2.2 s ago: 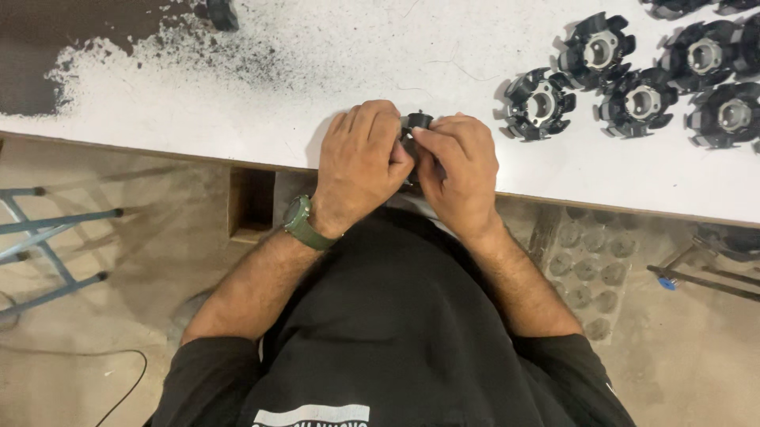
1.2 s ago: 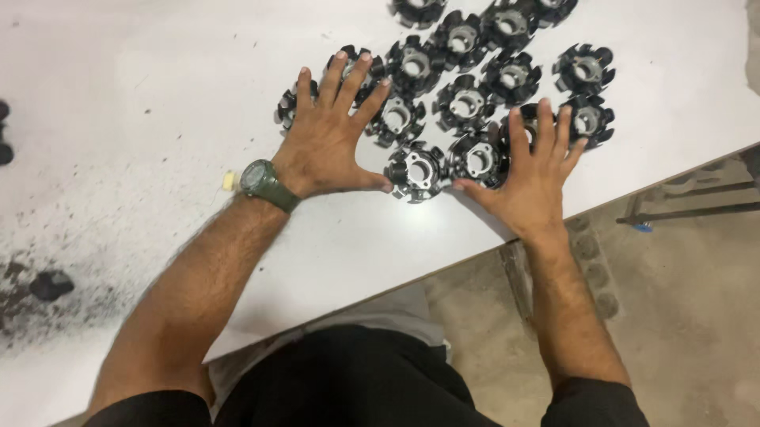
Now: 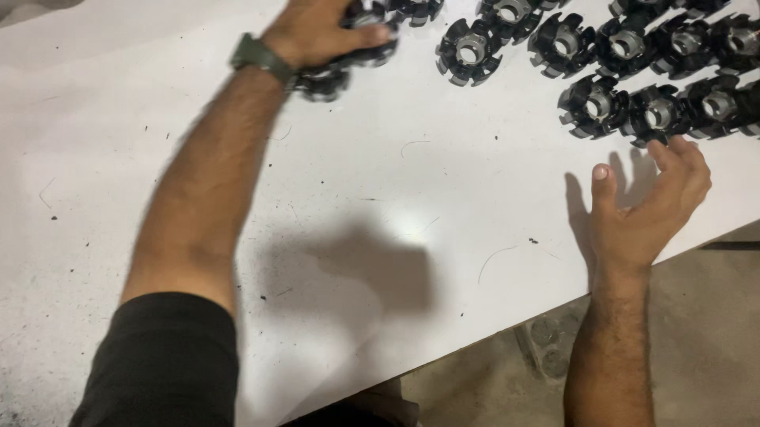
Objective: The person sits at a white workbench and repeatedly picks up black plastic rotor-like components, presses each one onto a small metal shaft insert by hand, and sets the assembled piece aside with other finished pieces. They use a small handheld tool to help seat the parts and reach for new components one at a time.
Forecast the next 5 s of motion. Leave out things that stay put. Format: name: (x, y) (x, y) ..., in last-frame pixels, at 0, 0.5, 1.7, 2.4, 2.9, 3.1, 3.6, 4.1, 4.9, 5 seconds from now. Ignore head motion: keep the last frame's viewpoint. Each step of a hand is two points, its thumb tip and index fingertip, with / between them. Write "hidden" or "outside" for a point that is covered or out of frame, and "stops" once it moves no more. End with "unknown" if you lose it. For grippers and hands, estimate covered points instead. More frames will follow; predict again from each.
small blade tool with taped handle: hidden hidden outside (199, 377) (199, 373) (206, 363) (192, 389) (212, 387) outside outside
black rotor-like core with metal hub: (321, 71) (423, 131) hidden hidden hidden hidden hidden hidden hidden hidden
black rotor-like core with metal hub: (368, 31) (436, 105) hidden hidden hidden hidden hidden hidden hidden hidden
left hand: (396, 31)/(374, 12) (523, 36)/(509, 25) outside (15, 423)/outside outside outside outside outside outside outside
right hand: (601, 175)/(649, 152) (616, 167)/(664, 148) outside (204, 395)/(187, 383) (210, 389)/(197, 385) (221, 376)/(198, 372) outside/(176, 416) (209, 426)/(199, 414) outside outside

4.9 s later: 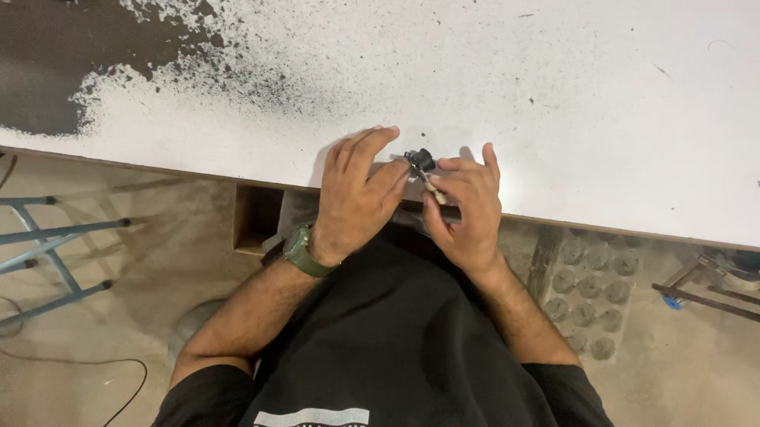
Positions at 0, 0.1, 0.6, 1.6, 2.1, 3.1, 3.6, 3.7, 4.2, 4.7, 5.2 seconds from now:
small blade tool with taped handle: (433, 190) (435, 189) (436, 195) (430, 193) (442, 146) (443, 153) (434, 202) (435, 203) (547, 135) (527, 139) (447, 153)
small black plastic bobbin: (420, 161) (419, 162) (419, 161) (414, 160) (417, 163) (419, 172) (421, 172) (419, 172) outside stops
small black plastic bobbin: outside outside outside outside outside hidden hidden hidden hidden (115, 2) (419, 175)
left hand: (405, 175)/(404, 164) (406, 178)/(405, 167) (408, 180)/(411, 174) (399, 177)/(400, 167) (396, 173)/(398, 159) (396, 177)/(393, 172) (403, 185)/(395, 179) (404, 185)/(398, 180) (233, 84)/(202, 51) (114, 5)/outside (412, 191)/(422, 159)
right hand: (430, 191)/(436, 180) (429, 189)/(433, 178) (425, 187)/(427, 180) (425, 183)/(419, 182) (416, 180)/(430, 152) (419, 190)/(431, 164) (424, 196)/(428, 186) (426, 197)/(426, 187) (543, 146)/(556, 136) (525, 151)/(538, 134) (422, 199)/(433, 165)

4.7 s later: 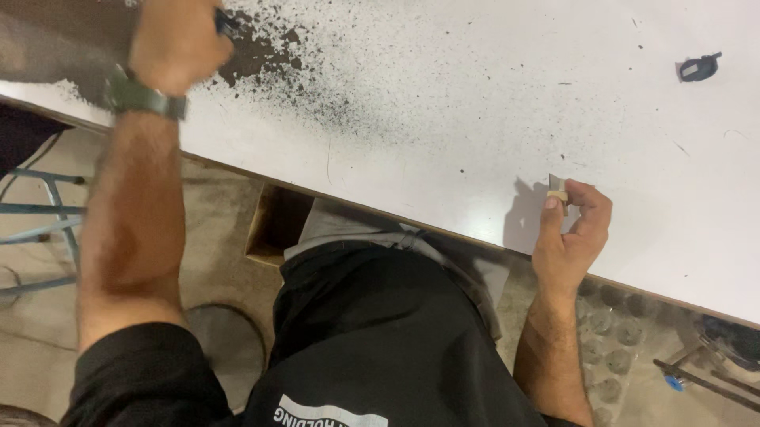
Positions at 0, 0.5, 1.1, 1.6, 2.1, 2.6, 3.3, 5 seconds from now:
small blade tool with taped handle: (557, 190) (483, 191) (472, 240) (472, 243) (471, 246) (470, 242) (484, 203) (605, 192)
small black plastic bobbin: (224, 23) (461, 205) (467, 211) (463, 210) (460, 209) (461, 209) (460, 211) (697, 89)
left hand: (223, 24)/(219, 2) (449, 219)/(463, 192) (444, 225)/(447, 216) (449, 227)/(447, 226) (445, 219)/(445, 210) (440, 224)/(442, 215) (446, 213)/(448, 203) (425, 271)/(438, 248)
right hand: (554, 200)/(568, 187) (454, 229)/(470, 200) (464, 237)/(475, 227) (461, 235)/(466, 227) (463, 235)/(467, 233) (461, 232)/(461, 227) (457, 227)/(472, 207) (579, 197)/(601, 185)

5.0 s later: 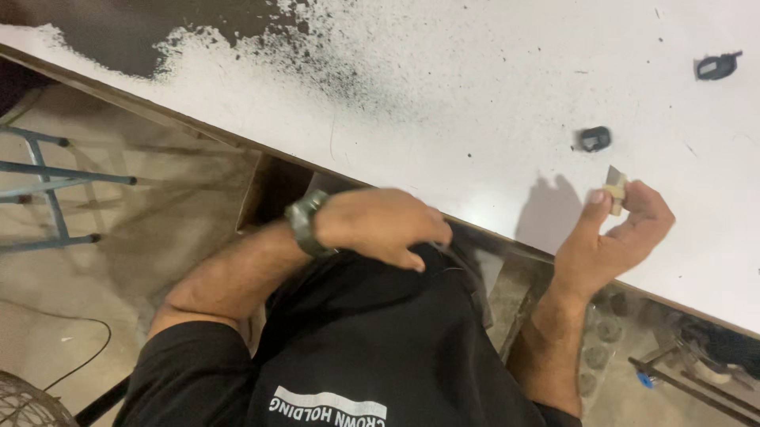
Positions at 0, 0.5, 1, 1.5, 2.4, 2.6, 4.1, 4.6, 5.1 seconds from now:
small blade tool with taped handle: (615, 189) (555, 190) (552, 191) (549, 193) (503, 200) (480, 227) (470, 229) (514, 211) (531, 207)
small black plastic bobbin: hidden hidden hidden (428, 103) (467, 200) stops
right hand: (589, 192)/(612, 182) (547, 196)/(564, 184) (545, 196)/(562, 184) (540, 200)/(554, 187) (465, 220)/(484, 206) (471, 226)/(484, 219) (466, 223)/(470, 218) (508, 220)/(516, 217) (521, 217)/(530, 211)

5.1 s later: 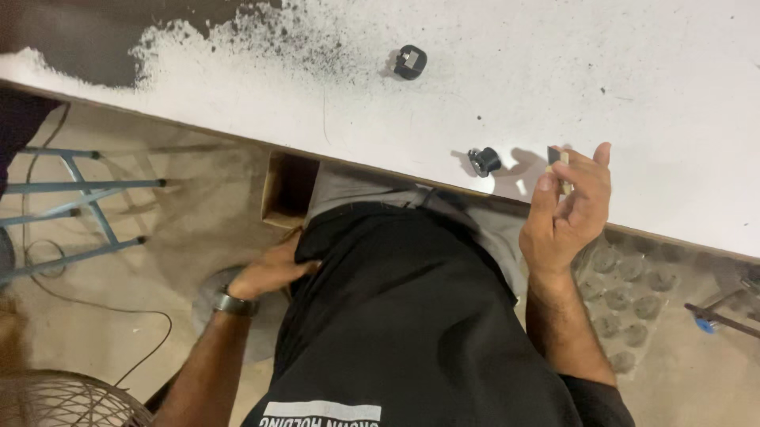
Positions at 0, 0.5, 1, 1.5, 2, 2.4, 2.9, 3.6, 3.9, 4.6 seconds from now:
small blade tool with taped handle: (558, 164) (577, 164) (526, 149) (505, 151) (499, 159) (492, 157) (515, 154) (491, 199) (489, 202) (644, 158)
small black plastic bobbin: (484, 161) (484, 161) (484, 161) (479, 166) (478, 174) (474, 178) (483, 171) (486, 171) (484, 172) outside
left hand: (314, 234)/(312, 222) (274, 231)/(279, 232) (292, 225)/(292, 221) (464, 164)/(463, 151) (456, 181)/(460, 167) (458, 177)/(463, 164) (446, 179)/(446, 169) (467, 172)/(468, 160) (466, 175)/(464, 166) (391, 41)/(369, 36)
right hand: (548, 176)/(557, 168) (565, 175)/(576, 165) (489, 184)/(511, 156) (468, 183)/(488, 159) (463, 187)/(484, 167) (456, 190)/(477, 168) (476, 189)/(497, 163) (481, 198)/(495, 189) (478, 196)/(490, 188) (626, 162)/(652, 149)

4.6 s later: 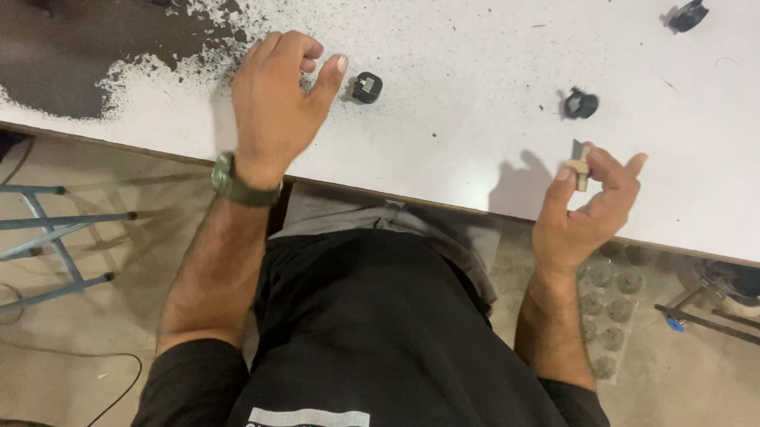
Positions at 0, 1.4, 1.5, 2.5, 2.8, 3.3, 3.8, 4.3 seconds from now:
small blade tool with taped handle: (579, 166) (460, 209) (460, 210) (458, 211) (461, 211) (476, 161) (471, 170) (467, 171)
small black plastic bobbin: (366, 87) (451, 181) (450, 181) (449, 178) (449, 173) (455, 176) (449, 182) (446, 186)
left hand: (348, 70)/(327, 66) (435, 193)/(436, 182) (436, 194)/(436, 184) (433, 190)/(433, 183) (424, 191)/(425, 183) (432, 181)/(437, 169) (430, 192)/(434, 181) (440, 180)/(440, 170)
right hand: (565, 171)/(585, 158) (450, 205)/(459, 197) (449, 205)/(457, 198) (452, 205)/(455, 203) (455, 201)/(452, 195) (449, 190)/(463, 170) (444, 196)/(460, 181) (438, 198)/(456, 184)

